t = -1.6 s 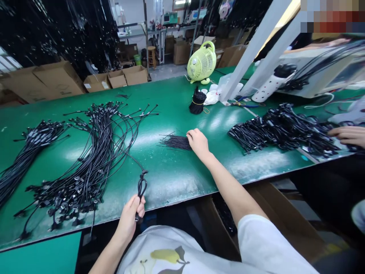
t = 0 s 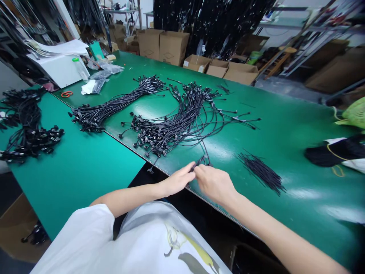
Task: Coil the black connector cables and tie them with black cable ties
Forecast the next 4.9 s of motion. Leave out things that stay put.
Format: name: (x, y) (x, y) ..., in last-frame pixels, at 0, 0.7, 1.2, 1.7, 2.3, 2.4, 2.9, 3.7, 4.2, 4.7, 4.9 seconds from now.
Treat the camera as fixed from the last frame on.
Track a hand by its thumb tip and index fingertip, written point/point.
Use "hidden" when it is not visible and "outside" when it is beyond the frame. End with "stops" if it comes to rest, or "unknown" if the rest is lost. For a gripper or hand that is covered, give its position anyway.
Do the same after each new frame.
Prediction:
black connector cable: (197, 165) (203, 171) (203, 167) (216, 169) (231, 186) (239, 190) (324, 219) hidden hidden hidden hidden
black connector cable: hidden hidden hidden hidden hidden hidden hidden hidden (178, 139) (168, 111) (160, 112)
left hand: (195, 174)/(200, 166) (199, 171)/(201, 179) (206, 181)/(206, 164) (220, 167)/(222, 173) (244, 184)/(238, 184) (252, 187)/(248, 185) (247, 191)/(250, 177) (189, 140)/(189, 133) (178, 142)/(179, 143) (116, 135)/(113, 143) (94, 123)/(94, 131)
right hand: (196, 174)/(195, 180) (196, 175)/(199, 186) (205, 174)/(204, 184) (217, 185)/(214, 174) (222, 197)/(229, 189) (233, 197)/(241, 187) (316, 218)/(309, 226) (237, 163)/(230, 162) (182, 132)/(178, 129) (199, 93)/(200, 96) (214, 113)/(214, 119)

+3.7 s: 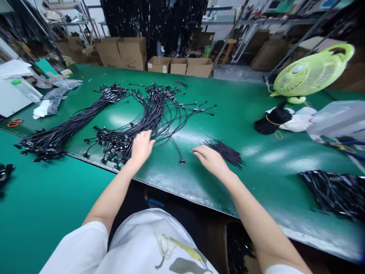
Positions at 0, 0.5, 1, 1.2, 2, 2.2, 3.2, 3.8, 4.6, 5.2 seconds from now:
black connector cable: hidden (139, 145) (112, 122) (106, 124) (145, 152) (137, 143) (164, 156) (179, 178) (180, 179) (175, 187)
left hand: (153, 142)/(152, 135) (134, 149)/(139, 149) (57, 162)/(58, 171) (24, 156)/(25, 166) (104, 163)/(111, 165) (108, 151)/(116, 145) (156, 163)/(161, 169) (178, 185)/(179, 188) (181, 181)/(177, 188) (173, 190)/(170, 193)
right hand: (197, 153)/(194, 153) (144, 136)/(141, 134) (139, 99)/(144, 101) (164, 112)/(167, 117) (183, 152)/(184, 150) (176, 179)/(178, 180) (175, 158)/(174, 168) (198, 162)/(184, 163) (193, 150)/(185, 154) (175, 194)/(177, 197)

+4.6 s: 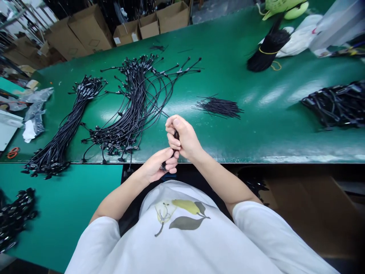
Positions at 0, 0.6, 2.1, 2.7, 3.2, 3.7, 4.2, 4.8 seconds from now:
black connector cable: (173, 148) (177, 158) hidden hidden (158, 139) (147, 158) (159, 144) (178, 140)
left hand: (175, 150)/(176, 158) (175, 161)/(174, 165) (169, 155)/(177, 150) unknown
right hand: (176, 115)/(172, 123) (178, 164)/(181, 166) unknown

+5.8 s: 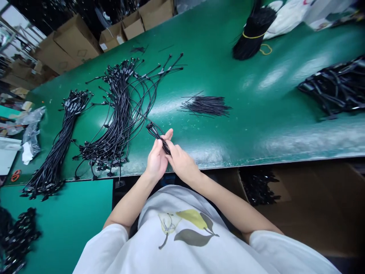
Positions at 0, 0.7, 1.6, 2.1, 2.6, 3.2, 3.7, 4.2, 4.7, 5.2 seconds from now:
black connector cable: (161, 141) (172, 142) hidden hidden hidden hidden hidden hidden hidden hidden
black connector cable: hidden hidden hidden (108, 161) (67, 138) (128, 194) (110, 157) (120, 144) (135, 150) (134, 151)
left hand: (159, 137)/(166, 137) (169, 136)/(175, 137) (101, 146)/(104, 140) (80, 190)/(85, 183) (44, 204)/(55, 200) (113, 219)/(125, 214) (93, 173)/(101, 161) (106, 156)/(114, 151) (125, 151)/(136, 161) (126, 154)/(134, 164)
right hand: (166, 155)/(165, 140) (173, 148)/(174, 146) (324, 66)/(340, 54) (117, 151)/(114, 146) (110, 102)/(125, 106) (138, 176)/(147, 165) (165, 176)/(162, 174) (154, 168)/(160, 170) (142, 141)/(146, 148) (140, 148)/(146, 153)

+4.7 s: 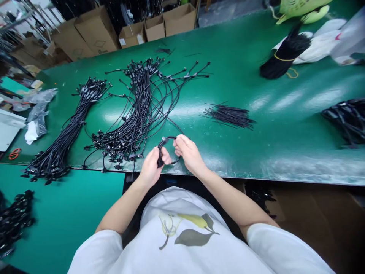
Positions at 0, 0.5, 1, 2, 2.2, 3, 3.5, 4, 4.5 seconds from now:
black connector cable: (165, 146) (163, 147) (170, 166) (171, 197) (170, 193) (174, 183) (153, 164) (167, 181) (173, 195)
left hand: (158, 146)/(165, 158) (154, 150)/(159, 160) (169, 166)/(173, 176) (171, 207)/(179, 203) (175, 200)/(186, 201) (174, 185)/(176, 192) (159, 164)/(158, 169) (171, 185)/(170, 187) (178, 192)/(177, 201)
right hand: (175, 138)/(174, 146) (174, 145)/(175, 152) (165, 158)/(162, 160) (161, 185)/(162, 189) (159, 179)/(162, 184) (166, 159)/(167, 164) (161, 178)/(156, 177) (168, 190)/(170, 177) (179, 191)/(183, 189)

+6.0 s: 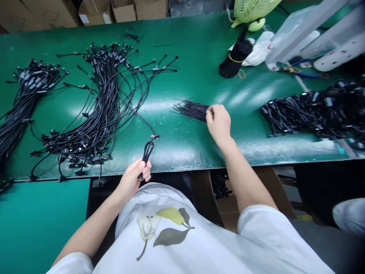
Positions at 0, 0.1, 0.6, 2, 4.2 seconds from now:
black connector cable: (147, 156) (150, 155) (154, 151) (138, 158) (177, 155)
black cable tie: hidden (194, 128) hidden (143, 159) hidden
left hand: (148, 161)/(151, 166) (148, 160)/(153, 158) (146, 166)/(149, 165) (127, 154)/(143, 155) (185, 169)/(182, 165)
right hand: (206, 116)/(203, 116) (187, 130)/(185, 131) (145, 172)/(144, 169) (138, 155)/(145, 162) (181, 152)/(170, 156)

